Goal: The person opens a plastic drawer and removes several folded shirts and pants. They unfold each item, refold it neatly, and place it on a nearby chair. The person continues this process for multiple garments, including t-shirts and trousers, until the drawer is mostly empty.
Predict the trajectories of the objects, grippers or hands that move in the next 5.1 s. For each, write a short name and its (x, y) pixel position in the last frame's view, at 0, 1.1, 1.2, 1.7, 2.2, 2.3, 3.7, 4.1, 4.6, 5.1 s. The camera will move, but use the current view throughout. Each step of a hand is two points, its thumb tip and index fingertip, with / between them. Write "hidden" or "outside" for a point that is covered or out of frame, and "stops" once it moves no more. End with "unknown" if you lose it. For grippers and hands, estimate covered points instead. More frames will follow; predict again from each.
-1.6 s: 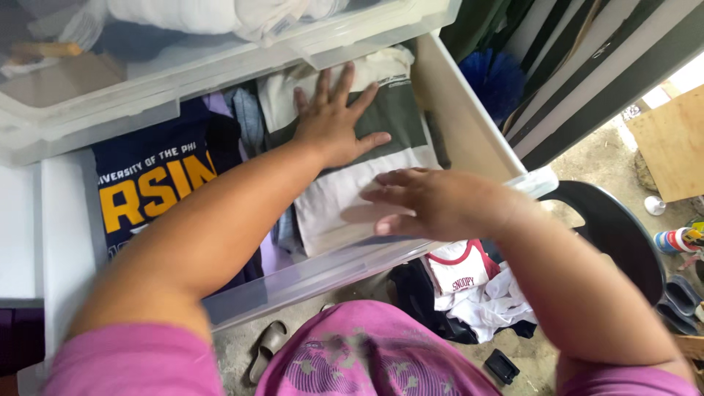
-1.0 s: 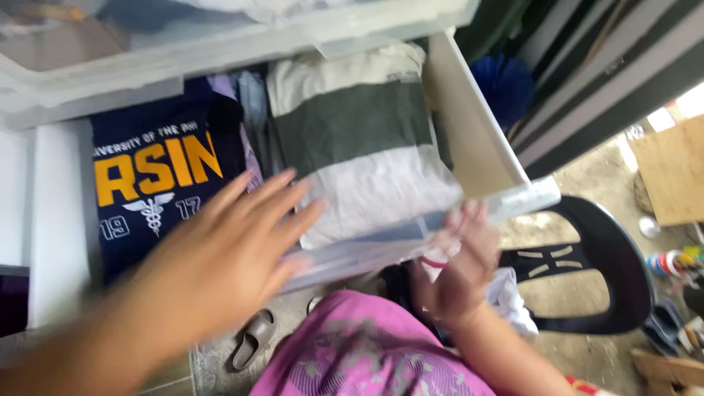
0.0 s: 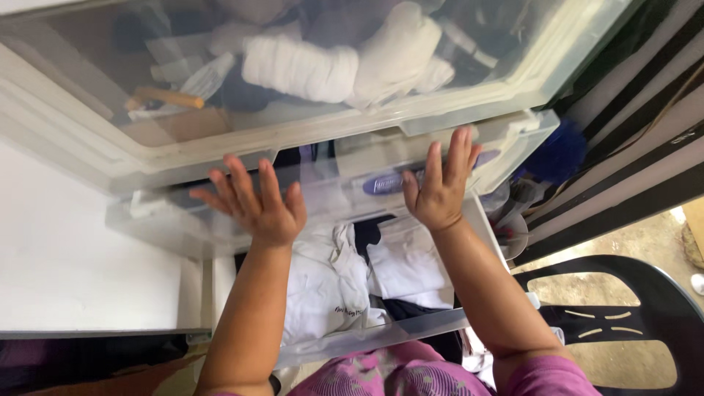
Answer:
translucent plastic drawer with blue label: (341, 189) (335, 169) stops
white t-shirt with small black lettering: (324, 280) (312, 281) (316, 277) (313, 280) (362, 256) (359, 239) (642, 248) outside (371, 270) (317, 283)
left hand: (295, 188)/(263, 161) (301, 331)/(281, 334) (304, 335)/(290, 331) (301, 311)/(303, 305) (329, 236)/(334, 220) (316, 241)/(314, 229) (445, 244)/(432, 216) (526, 287)/(546, 311) (343, 237)/(357, 232) (294, 257)/(301, 250)
right hand: (407, 171)/(435, 141) (350, 319)/(348, 318) (347, 322)/(345, 321) (338, 321)/(334, 306) (379, 244)/(372, 224) (389, 234)/(381, 215) (681, 264)/(685, 235) outside/(695, 255) (430, 328)/(407, 326) (362, 250)/(356, 242)

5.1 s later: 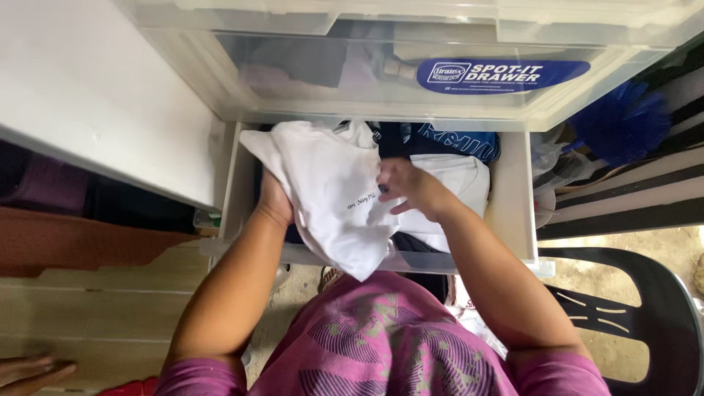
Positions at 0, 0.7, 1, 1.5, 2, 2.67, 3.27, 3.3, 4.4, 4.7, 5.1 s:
white t-shirt with small black lettering: (328, 192) (449, 187) (493, 185) (419, 186) (455, 177) (465, 176) (578, 236) (576, 237) (510, 291) (487, 286) (485, 283)
left hand: (309, 162)/(317, 158) (361, 178)/(386, 192) (391, 180)/(396, 159) (372, 183)/(367, 163) (483, 186)/(477, 157) (468, 192)/(459, 169) (551, 215)/(537, 184) (550, 215)/(533, 189) (494, 311)/(493, 295) (476, 307)/(476, 294) (482, 307)/(483, 297)
right hand: (384, 174)/(378, 166) (482, 188)/(482, 151) (538, 187)/(536, 166) (470, 195)/(472, 183) (495, 164)/(493, 155) (500, 173)/(510, 160) (637, 240)/(606, 204) (642, 241)/(610, 205) (518, 305)/(515, 298) (495, 302)/(492, 312) (485, 300)/(494, 309)

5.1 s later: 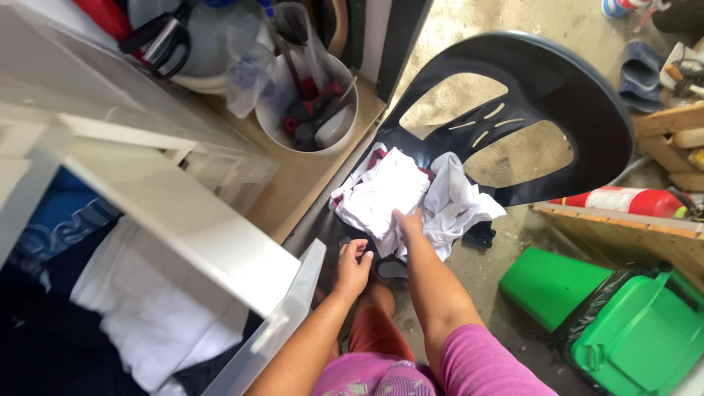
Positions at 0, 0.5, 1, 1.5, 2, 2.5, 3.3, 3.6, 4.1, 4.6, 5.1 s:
white t-shirt with small black lettering: (385, 192) (364, 216) (364, 216) (364, 216) (364, 216) (364, 216) hidden hidden hidden hidden hidden
plain white folded shirt: (160, 303) (160, 303) (146, 273) (196, 224) (220, 202) (443, 195) (391, 190) (393, 189) (403, 180) stops
blue printed t-shirt: (64, 220) (64, 220) (64, 220) (64, 220) (64, 220) (64, 220) (64, 220) (64, 220) (64, 220) (64, 220) (102, 233)
left hand: (370, 253)/(365, 242) (337, 351)/(341, 322) (158, 340)/(147, 327) (184, 276)/(181, 262) (132, 390)/(92, 366) (334, 313)/(333, 300) (388, 255)/(390, 248) (391, 256)/(392, 249) (353, 335)/(355, 321) (120, 383)/(110, 363) (124, 362)/(129, 342)
right hand: (393, 212)/(413, 204) (351, 165)/(348, 153) (74, 310)/(68, 297) (135, 297)/(139, 283) (196, 251)/(201, 227) (433, 230)/(446, 199) (408, 209)/(425, 201) (406, 210)/(424, 197) (388, 157)/(383, 143) (108, 278)/(94, 247) (127, 228)/(103, 186)

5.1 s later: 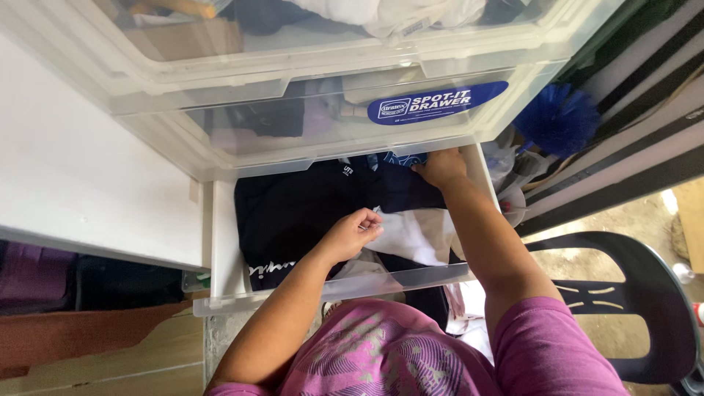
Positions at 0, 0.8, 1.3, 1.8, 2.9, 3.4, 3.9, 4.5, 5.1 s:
blue printed t-shirt: (405, 161) (403, 175) (403, 200) (405, 199) (410, 196) (421, 199) (492, 197) (573, 313) (506, 281)
left hand: (381, 232)/(381, 225) (357, 161)/(381, 186) (375, 177)/(381, 182) (388, 168)/(379, 157) (390, 198)/(383, 200) (396, 206)/(395, 206) (481, 193)/(481, 181) (539, 328)/(526, 328) (500, 306)/(490, 298)
right hand: (415, 169)/(428, 142) (404, 192)/(406, 180) (433, 210)/(435, 202) (438, 200)/(444, 187) (440, 198)/(444, 195) (448, 201)/(474, 180) (577, 222)/(568, 205) (599, 321)/(606, 317) (522, 292)/(527, 296)

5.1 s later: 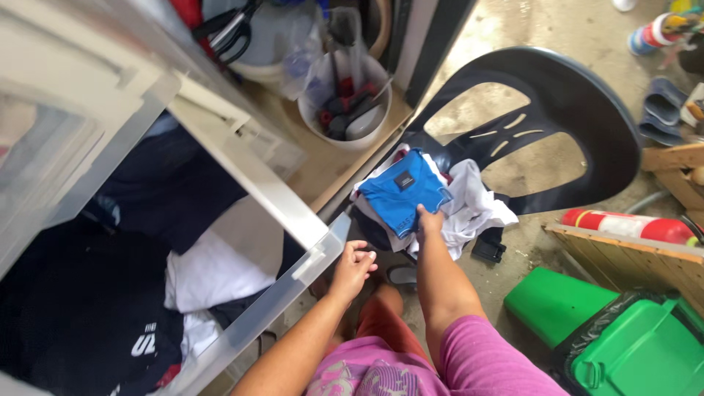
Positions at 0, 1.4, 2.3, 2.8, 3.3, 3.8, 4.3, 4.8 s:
blue printed t-shirt: (404, 192) (374, 206) stops
navy folded garment: (171, 187) (154, 209) (184, 281) (124, 314) (147, 293) (135, 307) (389, 239) (394, 213)
left hand: (373, 255)/(367, 246) (89, 303)/(106, 293) (111, 340)/(101, 310) outside (35, 388)/(24, 322) outside/(37, 311) (302, 269)/(341, 252) (372, 241)/(370, 243)
right hand: (417, 200)/(429, 196) (150, 228)/(132, 213) (145, 276)/(120, 258) (105, 281)/(70, 279) (106, 277)/(92, 283) (64, 361)/(20, 319) (410, 235)/(429, 203) (419, 215)/(432, 197)

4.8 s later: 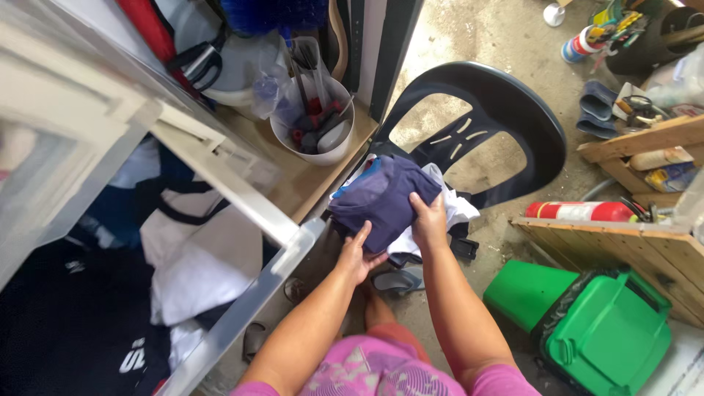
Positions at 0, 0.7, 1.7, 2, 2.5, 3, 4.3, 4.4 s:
navy folded garment: (385, 200) (392, 187) (351, 231) stops
small white folded cloth: (204, 262) (204, 262) (204, 262) (184, 264) (220, 221) (189, 227) (143, 291) (147, 288)
left hand: (368, 227)/(365, 230) (387, 215)/(381, 219) (318, 311)/(321, 293) (56, 367)/(60, 354) (30, 390)/(41, 372) (77, 331)/(95, 304) (104, 354)/(76, 350) (107, 346)/(77, 334)
right hand: (412, 197)/(422, 180) (405, 196)/(412, 201) (319, 159)/(319, 145) (165, 310)/(142, 278) (204, 270)/(195, 250) (127, 249)/(120, 229) (80, 333)/(92, 299) (79, 332)/(92, 298)

